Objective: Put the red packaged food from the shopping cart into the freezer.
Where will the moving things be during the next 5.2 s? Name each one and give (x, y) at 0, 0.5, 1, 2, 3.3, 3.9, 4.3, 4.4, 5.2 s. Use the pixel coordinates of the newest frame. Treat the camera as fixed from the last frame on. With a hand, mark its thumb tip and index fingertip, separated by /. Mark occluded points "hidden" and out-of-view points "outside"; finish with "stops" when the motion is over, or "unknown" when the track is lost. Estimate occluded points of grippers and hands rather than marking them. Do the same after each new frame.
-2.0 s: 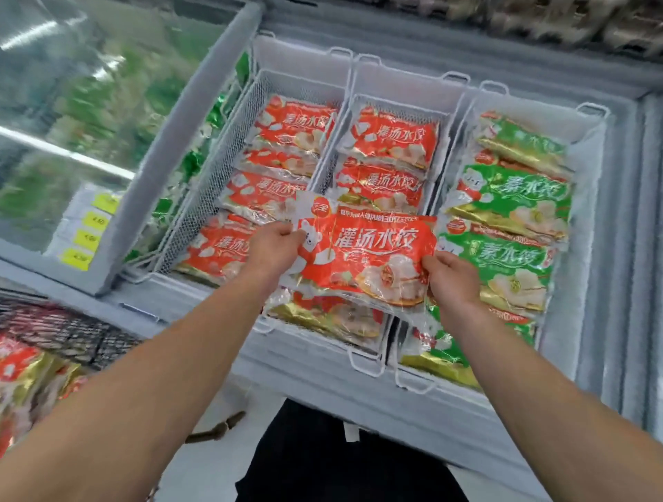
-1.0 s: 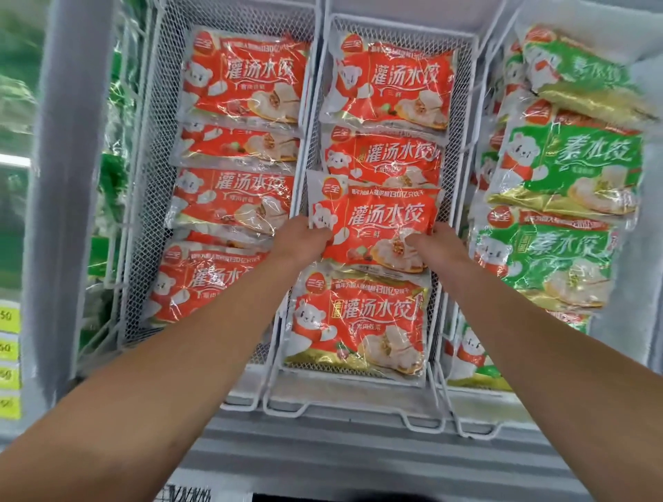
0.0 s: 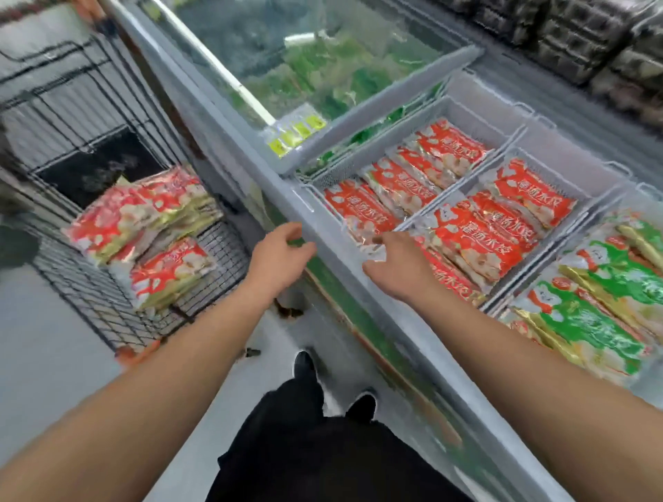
red and gold dumpling bag: (171, 271) (171, 271) (171, 271) (169, 273) (183, 278) (150, 293) (245, 278) (287, 280) (492, 269)
left hand: (313, 243)/(303, 225) (106, 302)/(101, 285) (49, 296)/(48, 285) (139, 277)/(127, 288) (138, 294)/(139, 292) (69, 320)/(60, 321) (163, 283)/(158, 285) (206, 277)/(206, 278) (444, 228)/(449, 224)
right hand: (368, 262)/(375, 241) (171, 291)/(185, 266) (119, 274)/(133, 255) (191, 260)/(203, 255) (206, 248)/(202, 252) (201, 259)/(193, 269) (317, 270)/(304, 284) (364, 281)/(350, 296) (572, 301)/(565, 301)

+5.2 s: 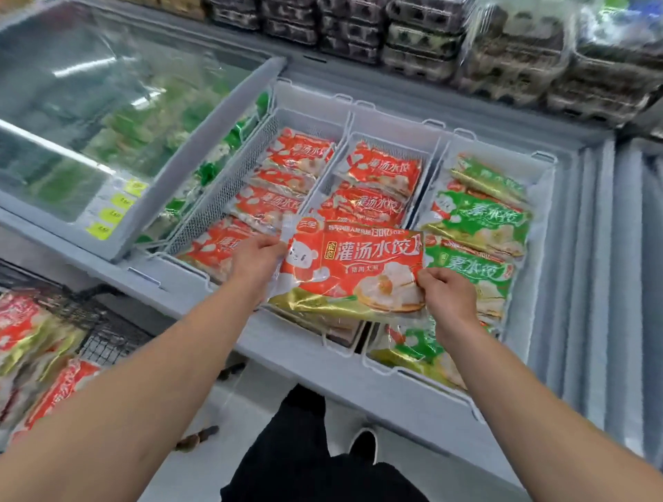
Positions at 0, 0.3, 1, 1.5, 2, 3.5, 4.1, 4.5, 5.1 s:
red and gold dumpling bag: (352, 267) (351, 210) (367, 191) stops
red and gold dumpling bag: (57, 398) (57, 398) (57, 398) (57, 398) (57, 398) (57, 398) (58, 405) (76, 384) (69, 390)
left hand: (289, 251)/(288, 247) (306, 189)/(309, 189) (334, 173)/(333, 172) (326, 180)/(317, 177) (252, 257)/(245, 247) outside (47, 419)/(44, 426) (33, 431)/(32, 437) (40, 435)/(35, 433)
right hand: (421, 271)/(414, 275) (403, 222)/(397, 223) (405, 199)/(405, 200) (377, 203)/(388, 201) (303, 267)/(312, 249) (14, 390)/(30, 378) (82, 380)/(97, 368) (106, 356)/(109, 357) (96, 347)/(87, 352)

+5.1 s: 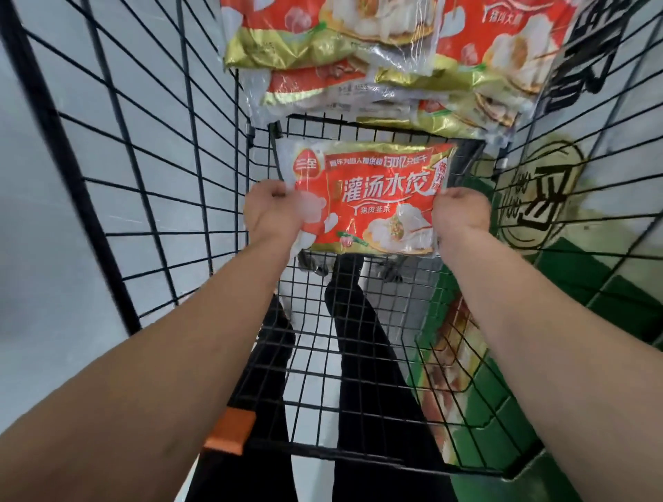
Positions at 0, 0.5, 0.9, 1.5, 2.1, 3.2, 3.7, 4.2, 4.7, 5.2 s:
red and gold dumpling bag: (366, 198) (369, 318) outside outside outside outside outside stops
left hand: (296, 200)/(298, 197) (218, 312)/(221, 341) unknown
right hand: (442, 199)/(434, 196) (536, 361)/(496, 363) outside outside outside outside outside outside unknown

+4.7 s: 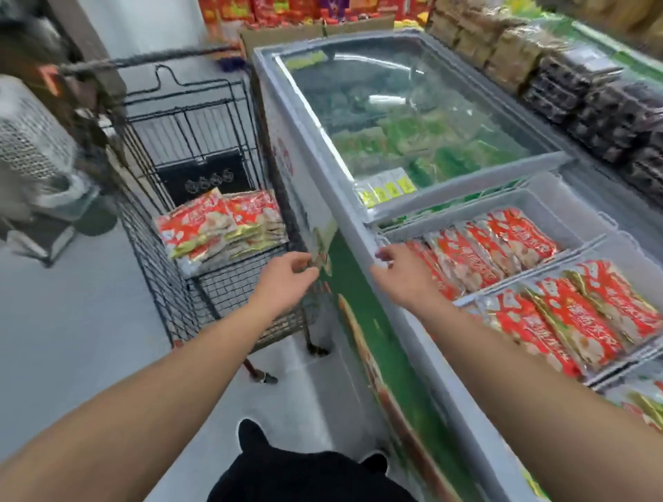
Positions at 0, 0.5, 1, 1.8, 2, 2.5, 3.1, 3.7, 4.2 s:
red and gold dumpling bag: (194, 223) (194, 223) (194, 223) (203, 235) (228, 237) (232, 251) (235, 249) (391, 274) (472, 274)
left hand: (317, 267)/(310, 255) (153, 248)/(156, 243) (162, 223)/(159, 222) (182, 235)/(177, 239) (175, 236)/(169, 242) (190, 244)/(190, 247) (156, 238)/(151, 242) (348, 229)/(348, 236) (452, 235)/(454, 235)
right hand: (371, 268)/(375, 256) (226, 235)/(235, 228) (209, 207)/(216, 205) (219, 216)/(218, 215) (242, 219)/(240, 217) (250, 218)/(250, 228) (269, 225)/(263, 235) (444, 292)/(436, 293) (516, 291)/(506, 292)

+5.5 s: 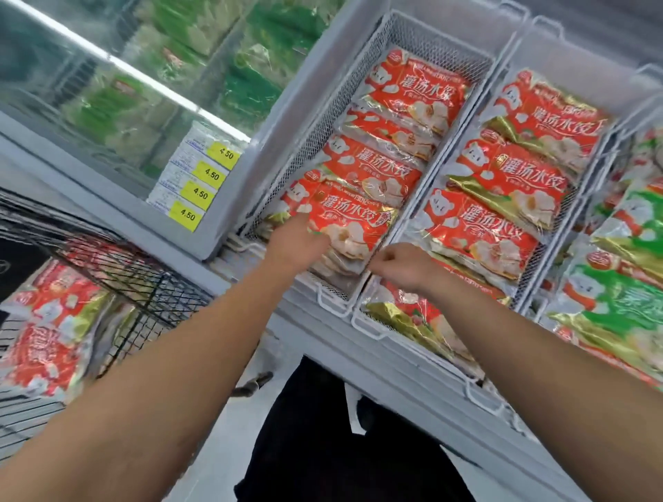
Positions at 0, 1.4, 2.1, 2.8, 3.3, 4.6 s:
red and gold dumpling bag: (60, 297) (60, 297) (48, 295) (79, 321) (68, 365) (193, 402)
left hand: (323, 237)/(316, 225) outside (27, 355)/(32, 353) (43, 372)/(49, 369) (37, 410)/(34, 409) outside
right hand: (372, 264)/(374, 272) outside (59, 322)/(65, 306) (90, 287)/(101, 283) (71, 327)/(58, 342) (298, 390)/(281, 402)

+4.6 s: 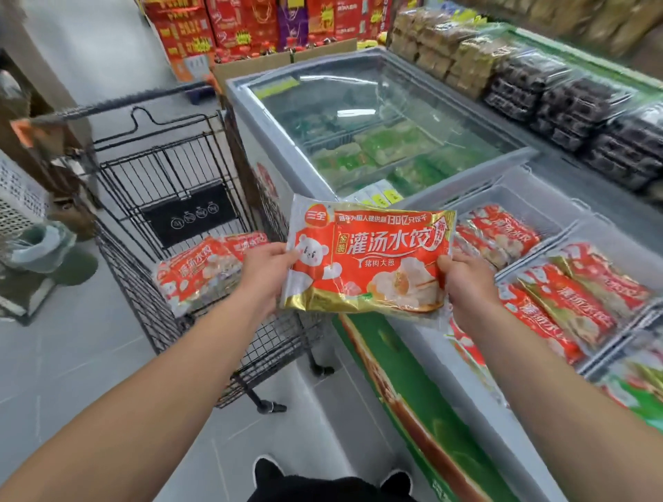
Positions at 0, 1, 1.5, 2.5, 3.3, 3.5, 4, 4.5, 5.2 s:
red and gold dumpling bag: (370, 259) (517, 234) (489, 235) (466, 246) (461, 254) (461, 254) (461, 254) (461, 254) hidden
left hand: (301, 255)/(305, 255) (471, 222)/(470, 224) (466, 233)/(467, 232) (443, 251)/(445, 240) (454, 254)/(448, 242) (432, 267)/(426, 252) (281, 311)/(271, 292) (151, 331)/(145, 315) (177, 278)/(169, 278)
right hand: (437, 261)/(425, 263) (557, 258)/(547, 267) (510, 253)/(503, 255) (470, 278)/(471, 271) (481, 274)/(485, 269) (467, 286)/(472, 276) (332, 307)/(334, 284) (216, 312)/(225, 292) (222, 264)/(228, 259)

